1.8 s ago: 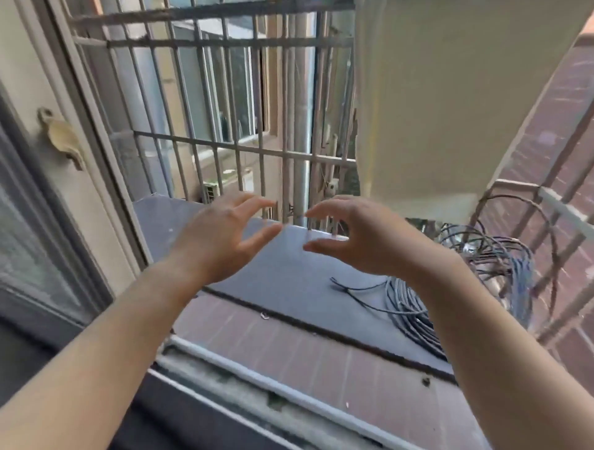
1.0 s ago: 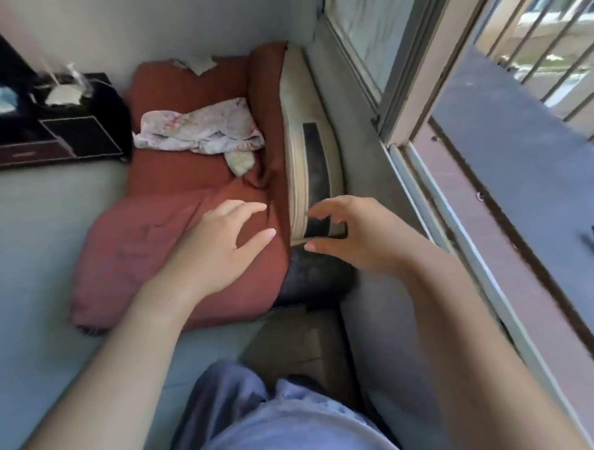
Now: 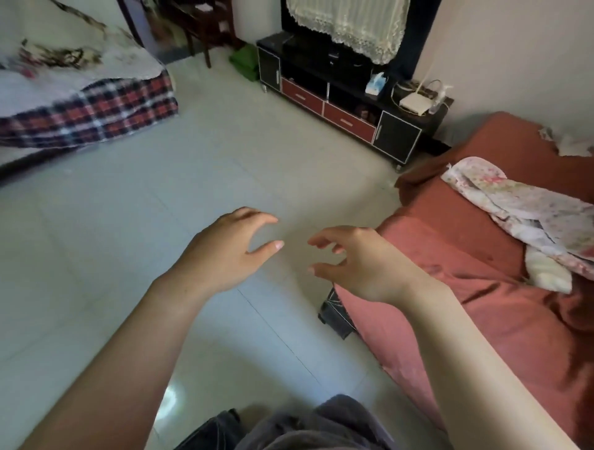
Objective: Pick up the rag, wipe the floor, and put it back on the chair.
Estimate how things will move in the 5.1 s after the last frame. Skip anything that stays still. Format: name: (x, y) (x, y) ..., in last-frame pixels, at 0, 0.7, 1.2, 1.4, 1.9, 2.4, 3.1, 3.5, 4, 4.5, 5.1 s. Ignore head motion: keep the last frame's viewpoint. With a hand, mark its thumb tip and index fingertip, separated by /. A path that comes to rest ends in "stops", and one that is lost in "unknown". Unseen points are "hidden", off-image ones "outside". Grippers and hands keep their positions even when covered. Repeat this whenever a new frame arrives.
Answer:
left hand: (281, 239)/(278, 218) (237, 73)/(235, 70) (206, 42)/(204, 41) (179, 16)/(178, 16) outside outside outside outside outside outside (193, 0)/outside
right hand: (305, 265)/(304, 238) (259, 76)/(258, 71) (218, 38)/(218, 36) (193, 17)/(195, 16) outside outside outside outside outside outside (196, 4)/(201, 3)

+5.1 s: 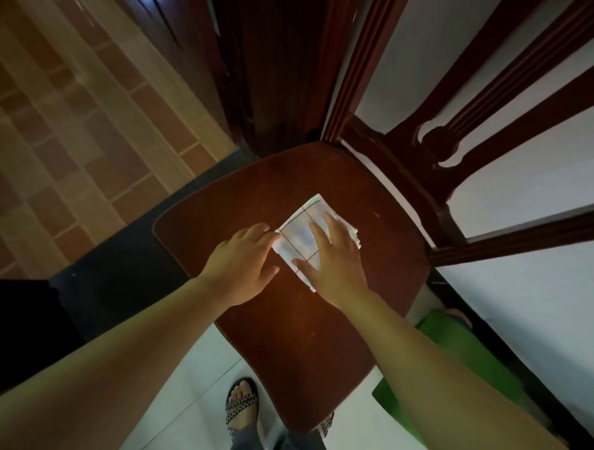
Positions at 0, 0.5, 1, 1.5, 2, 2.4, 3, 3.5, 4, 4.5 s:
white checkered rag: (314, 237) (324, 260) outside hidden hidden hidden hidden hidden hidden hidden
left hand: (283, 261)/(282, 224) (285, 289)/(271, 243) outside/(502, 381) unknown
right hand: (294, 256)/(313, 220) (319, 282)/(320, 257) outside unknown

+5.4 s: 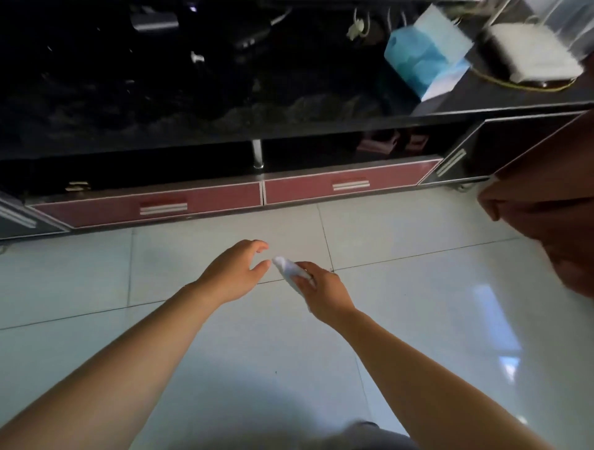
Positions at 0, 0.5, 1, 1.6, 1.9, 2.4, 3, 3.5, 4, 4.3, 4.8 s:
white checkered rag: (292, 275) (282, 272) (301, 281) (294, 277) (305, 278) (284, 270) (247, 257) (244, 263) (228, 253) (235, 262) (246, 262)
left hand: (268, 258)/(269, 243) (276, 278)/(278, 265) (264, 304)/(262, 280) (261, 306)/(245, 274) (264, 285)/(257, 257) (248, 289)/(232, 267) (236, 293)/(205, 265) (235, 293)/(205, 265) (229, 298)/(187, 271) stops
right hand: (291, 265)/(286, 271) (288, 279)/(282, 271) (291, 303)/(290, 286) (282, 292)/(284, 275) (289, 291)/(295, 271) (270, 280)/(273, 259) (232, 266)/(232, 248) (231, 274)/(231, 255) (213, 260)/(208, 247) (221, 273)/(218, 257) (230, 271)/(228, 254)

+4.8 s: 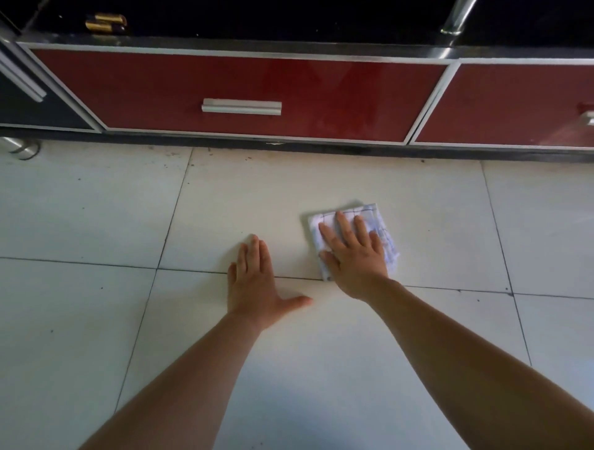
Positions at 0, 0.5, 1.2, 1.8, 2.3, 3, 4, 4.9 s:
white checkered rag: (353, 240) (437, 286) (455, 288) (480, 288) (463, 242) (481, 266) (500, 253) (528, 281)
left hand: (310, 296)/(258, 237) (325, 284)/(301, 253) (386, 260)/(376, 231) (396, 257)/(384, 221) (411, 266)/(388, 208) (404, 259)/(388, 209) (431, 251)/(419, 225) (438, 249)/(429, 217)
right hand: (323, 249)/(322, 221) (422, 302)/(424, 264) (435, 289)/(440, 267) (455, 279)/(468, 257) (443, 242)/(444, 218) (461, 269)/(453, 244) (482, 255)/(478, 231) (501, 275)/(494, 251)

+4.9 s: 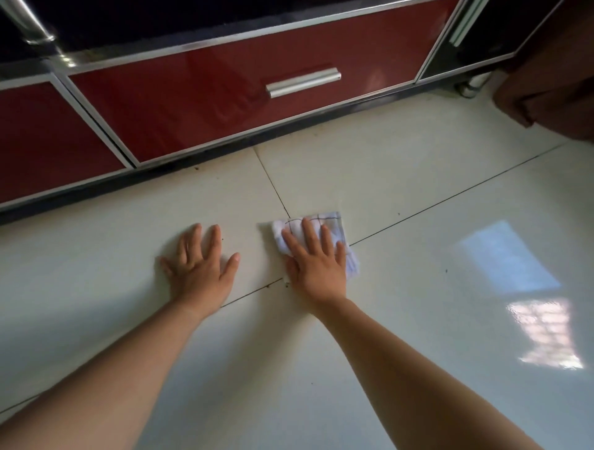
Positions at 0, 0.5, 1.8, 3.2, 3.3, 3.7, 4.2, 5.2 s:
white checkered rag: (314, 246) (347, 227) (347, 220) (258, 232) (263, 234) (349, 210) (281, 232) (137, 302)
left hand: (233, 253)/(216, 224) (261, 253)/(254, 226) (286, 260)/(276, 223) (229, 289)/(199, 244) (225, 292)/(195, 248) (240, 285)/(206, 244) (196, 306)/(183, 268) (51, 398)/(35, 353)
right hand: (287, 254)/(284, 230) (324, 227)/(324, 209) (329, 231)/(322, 216) (234, 243)/(229, 225) (241, 248)/(236, 228) (327, 211)/(325, 193) (257, 235)/(254, 216) (103, 315)/(102, 289)

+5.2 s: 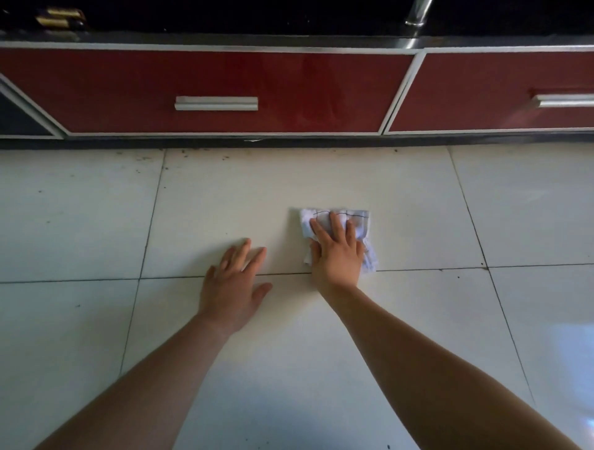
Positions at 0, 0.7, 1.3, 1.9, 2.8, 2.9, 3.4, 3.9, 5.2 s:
white checkered rag: (337, 238) (306, 261) (324, 283) (333, 285) hidden hidden hidden hidden hidden
left hand: (269, 281)/(263, 245) (254, 295)/(245, 261) (252, 310)/(248, 274) (273, 302)/(267, 265) unknown
right hand: (314, 239)/(312, 219) (281, 279)/(288, 242) (312, 299)/(301, 273) (304, 305)/(303, 280) unknown

